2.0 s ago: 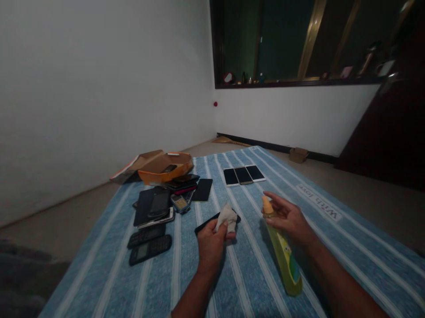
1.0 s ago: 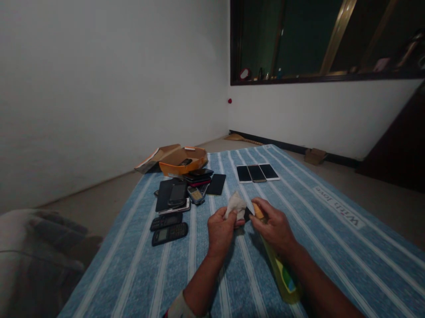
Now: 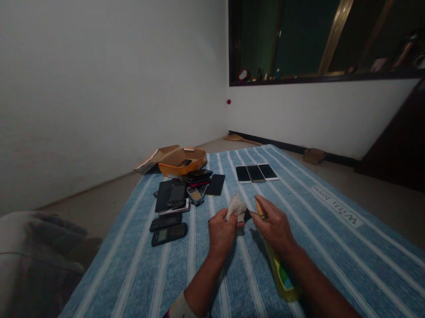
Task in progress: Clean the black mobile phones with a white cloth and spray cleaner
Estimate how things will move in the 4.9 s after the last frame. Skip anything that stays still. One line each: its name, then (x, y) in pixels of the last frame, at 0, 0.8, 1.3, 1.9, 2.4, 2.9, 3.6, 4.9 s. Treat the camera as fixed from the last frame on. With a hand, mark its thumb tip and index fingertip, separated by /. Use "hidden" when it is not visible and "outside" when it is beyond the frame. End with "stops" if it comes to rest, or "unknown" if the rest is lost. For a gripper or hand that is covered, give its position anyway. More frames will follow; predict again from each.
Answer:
yellow-green spray bottle: (279, 267) (296, 255) (346, 251) (346, 246) stops
white cloth: (236, 207) (235, 207) (231, 208) (231, 209) (237, 210) (237, 211) (225, 223) (215, 221)
black smartphone: (246, 216) (244, 216) (242, 216) hidden hidden (227, 223) (232, 220) (235, 218)
left hand: (240, 210)/(239, 212) (238, 209)/(236, 213) (234, 207)/(230, 211) (235, 211)/(231, 213) (239, 212)/(240, 214) (226, 233)/(220, 214) (227, 241)/(222, 217) (224, 237)/(213, 210)
right hand: (253, 212)/(252, 197) (276, 202)/(278, 193) (327, 205)/(329, 203) (236, 215)/(230, 215) (239, 213)/(234, 211) (247, 212)/(243, 216) (235, 227)/(231, 230) (217, 225)/(216, 228)

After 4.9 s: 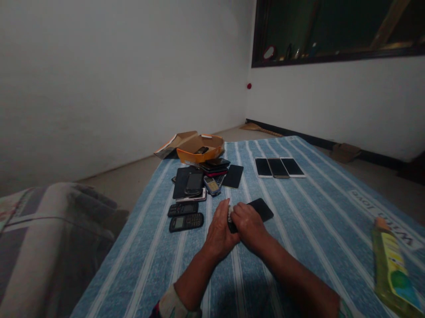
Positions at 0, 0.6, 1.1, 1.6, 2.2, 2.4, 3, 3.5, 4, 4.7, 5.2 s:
white cloth: (230, 213) (249, 203) (250, 200) (251, 198) (257, 212) (245, 217) (257, 214) (246, 217) (243, 222) (245, 220) (232, 229)
black smartphone: (253, 213) (243, 218) (244, 218) (244, 216) (247, 215) (251, 213) (248, 215) (253, 212) stops
left hand: (240, 231)/(230, 201) (239, 234)/(232, 203) (239, 234)/(233, 203) (239, 233)/(233, 203) (241, 232)/(235, 204) (241, 231)/(236, 204) (243, 231)/(237, 203) (243, 228)/(237, 204) (236, 223)/(236, 203) (231, 212)/(234, 205) (231, 211)/(234, 205)
right hand: (233, 217)/(232, 219) (258, 206)/(253, 211) (259, 205)/(253, 209) (262, 204)/(255, 206) (267, 219)/(261, 223) (255, 223)/(250, 227) (268, 222)/(261, 223) (258, 224)/(250, 223) (250, 229)/(246, 227) (254, 227)/(250, 230) (237, 233)/(234, 232)

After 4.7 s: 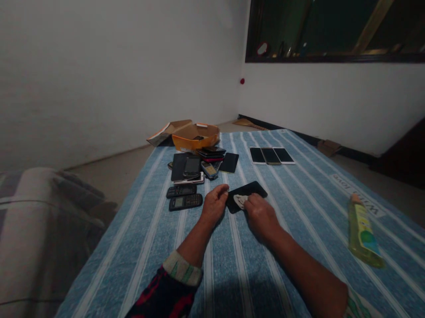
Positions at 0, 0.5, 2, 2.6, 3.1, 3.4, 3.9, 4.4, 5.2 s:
white cloth: (240, 201) (229, 208) (227, 196) (228, 192) (247, 181) (229, 191) (246, 181) (252, 189) (238, 200)
right hand: (248, 206)/(245, 209) (233, 211)/(230, 211) (227, 200)/(224, 199) (233, 194)/(231, 197) (255, 184)/(251, 187) (234, 194)/(232, 196) (255, 185)/(251, 188) (260, 195)/(257, 198) (248, 204)/(243, 208)

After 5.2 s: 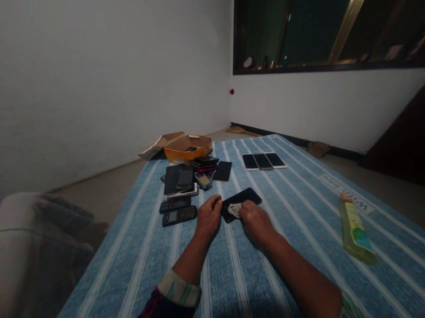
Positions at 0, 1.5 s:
white cloth: (234, 209) (226, 220)
right hand: (244, 213)/(240, 217) (234, 221)/(231, 227)

